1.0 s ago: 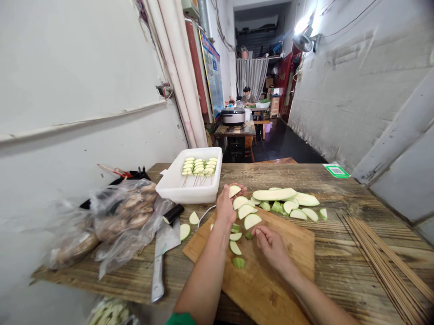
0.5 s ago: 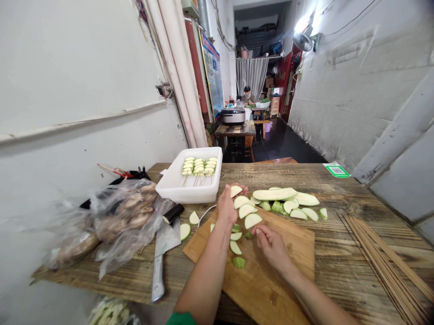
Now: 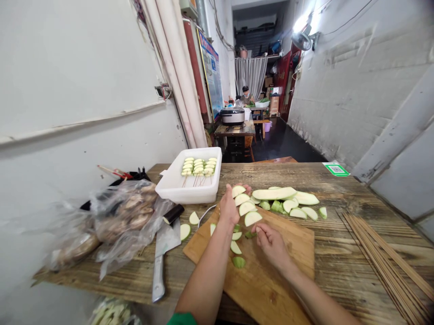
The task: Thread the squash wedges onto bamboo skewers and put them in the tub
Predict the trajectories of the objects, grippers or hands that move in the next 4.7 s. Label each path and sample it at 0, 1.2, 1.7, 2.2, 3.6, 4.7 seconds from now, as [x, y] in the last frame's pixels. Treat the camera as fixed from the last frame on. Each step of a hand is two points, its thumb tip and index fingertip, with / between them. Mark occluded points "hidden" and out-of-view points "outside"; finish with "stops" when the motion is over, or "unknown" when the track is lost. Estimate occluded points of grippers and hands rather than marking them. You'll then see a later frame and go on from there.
skewer loaded with squash wedges: [247, 209] [213, 169] [207, 168] [202, 167] stops
small squash wedge: hidden [271, 241] [271, 241] [271, 241] [268, 232] [192, 214]
right hand: [256, 228]/[253, 234] [216, 181]/[218, 188] unknown

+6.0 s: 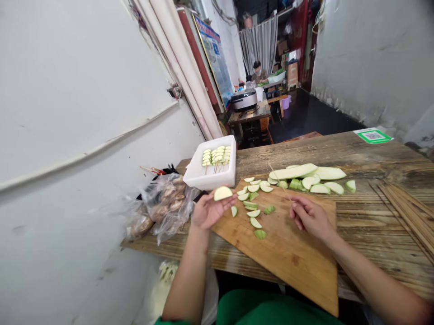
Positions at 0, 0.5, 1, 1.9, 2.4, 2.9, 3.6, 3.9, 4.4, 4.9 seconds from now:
bamboo skewer: [290, 199] [287, 213] [283, 213] [283, 211] [283, 210] [284, 218] [290, 219] [290, 217] stops
large half-moon squash wedge: [222, 193] [259, 172] [255, 174] [258, 174] [262, 176] [260, 178] [270, 179] [271, 179] stops
left hand: [217, 193]/[228, 187] [253, 168]/[261, 166] [247, 169]/[257, 167] [251, 169]/[261, 168] [258, 171]/[266, 170] [256, 170]/[265, 170] [269, 174]/[274, 173] [269, 174]/[275, 173] [269, 174]/[276, 173] [272, 175]/[279, 174]
right hand: [291, 203]/[285, 200] [286, 213]/[279, 209] [283, 213]/[274, 207] [283, 212]/[275, 207] [283, 211]/[277, 212] [274, 199]/[268, 201] [279, 200]/[272, 198] [279, 199]/[273, 198] [280, 199]/[274, 199] [281, 199]/[276, 199]

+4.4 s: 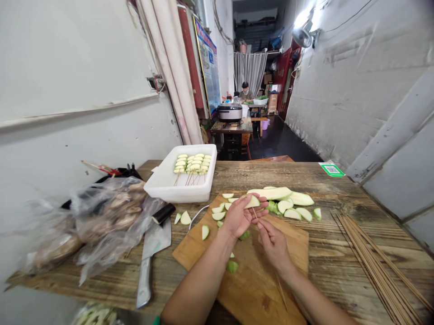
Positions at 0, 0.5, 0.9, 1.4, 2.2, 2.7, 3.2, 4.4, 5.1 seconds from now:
left hand: [251, 196]/[258, 196] [255, 198]/[262, 198] [245, 191]/[262, 191] [259, 201]/[262, 199] [244, 192]/[252, 192] [250, 195]/[256, 193] [252, 196]/[258, 195] [256, 199]/[263, 198] [260, 202]/[266, 202]
right hand: [259, 226]/[252, 224] [260, 225]/[254, 224] [263, 222]/[256, 224] [260, 225]/[254, 215] [258, 227]/[252, 216] [261, 224]/[254, 214] [261, 225]/[254, 216] [263, 227]/[257, 216] [264, 226]/[258, 219]

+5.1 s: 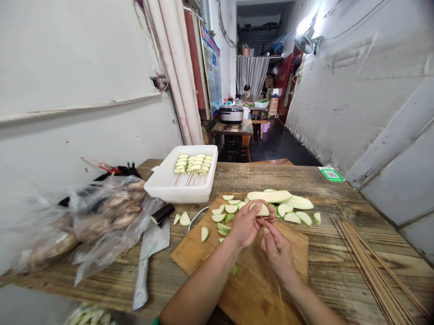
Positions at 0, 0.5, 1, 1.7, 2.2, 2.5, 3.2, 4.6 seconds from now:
large half-moon squash wedge: [262, 209] [264, 210] [258, 211] [218, 219] [195, 223] [182, 225] stops
pale green squash wedge: [218, 218] [218, 218] [218, 218] [218, 218] [218, 218] [219, 216] [245, 193] [251, 200]
left hand: [262, 205]/[268, 205] [255, 199]/[272, 201] [251, 198]/[263, 200] [186, 213]/[191, 204] [211, 229]/[218, 217] [216, 224]/[219, 220] [243, 191]/[245, 195] [248, 199]/[249, 198]
right hand: [265, 230]/[258, 222] [267, 224]/[260, 221] [262, 227]/[256, 222] [256, 234]/[250, 235] [258, 231]/[251, 232] [257, 232]/[251, 234] [259, 234]/[251, 231] [258, 229]/[250, 223]

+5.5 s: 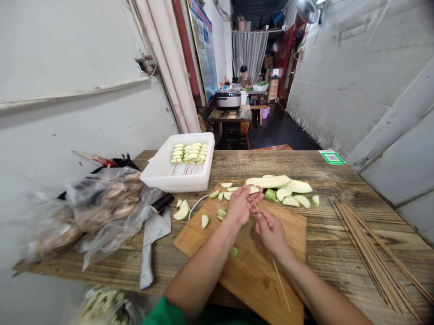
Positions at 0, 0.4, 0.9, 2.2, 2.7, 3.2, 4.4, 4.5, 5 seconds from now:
bamboo skewer: [270, 246] [270, 247] [270, 247] [264, 230] [267, 222] [268, 227] [255, 229] stops
pale green squash wedge: [254, 190] [256, 191] [258, 192] [248, 188] [265, 200] [261, 203] [248, 213] stops
pale green squash wedge: [228, 195] [228, 195] [228, 195] [228, 195] [228, 195] hidden [230, 181] stops
left hand: [251, 187]/[253, 187] [253, 188]/[256, 188] [255, 190]/[258, 189] [243, 184]/[246, 182] [261, 194]/[267, 193] [227, 202]/[236, 196] [230, 177]/[230, 177] stops
right hand: [257, 213]/[249, 211] [258, 213]/[250, 211] [259, 212]/[252, 213] [255, 215]/[250, 217] [263, 208]/[257, 210] [262, 210]/[255, 213] [250, 220]/[245, 226] stops

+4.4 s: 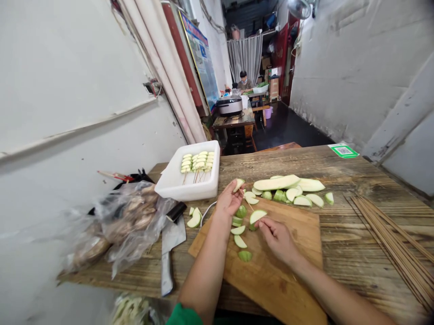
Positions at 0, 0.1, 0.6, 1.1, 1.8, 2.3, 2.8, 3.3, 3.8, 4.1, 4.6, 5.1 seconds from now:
pale green squash wedge: [238, 185] [238, 186] [238, 186] [237, 186] [240, 188] [242, 187] [246, 188] [249, 188] [251, 189] [251, 189] [253, 191] [253, 192]
left hand: [237, 182]/[237, 181] [237, 182]/[236, 182] [236, 183]/[235, 182] [235, 183]/[234, 183] [239, 183]/[240, 183] [240, 183]/[242, 182] [244, 185]/[246, 184] [246, 185]/[249, 184] [247, 186]/[251, 186] [248, 187]/[250, 186] [246, 185]/[255, 186] [251, 188]/[253, 187]

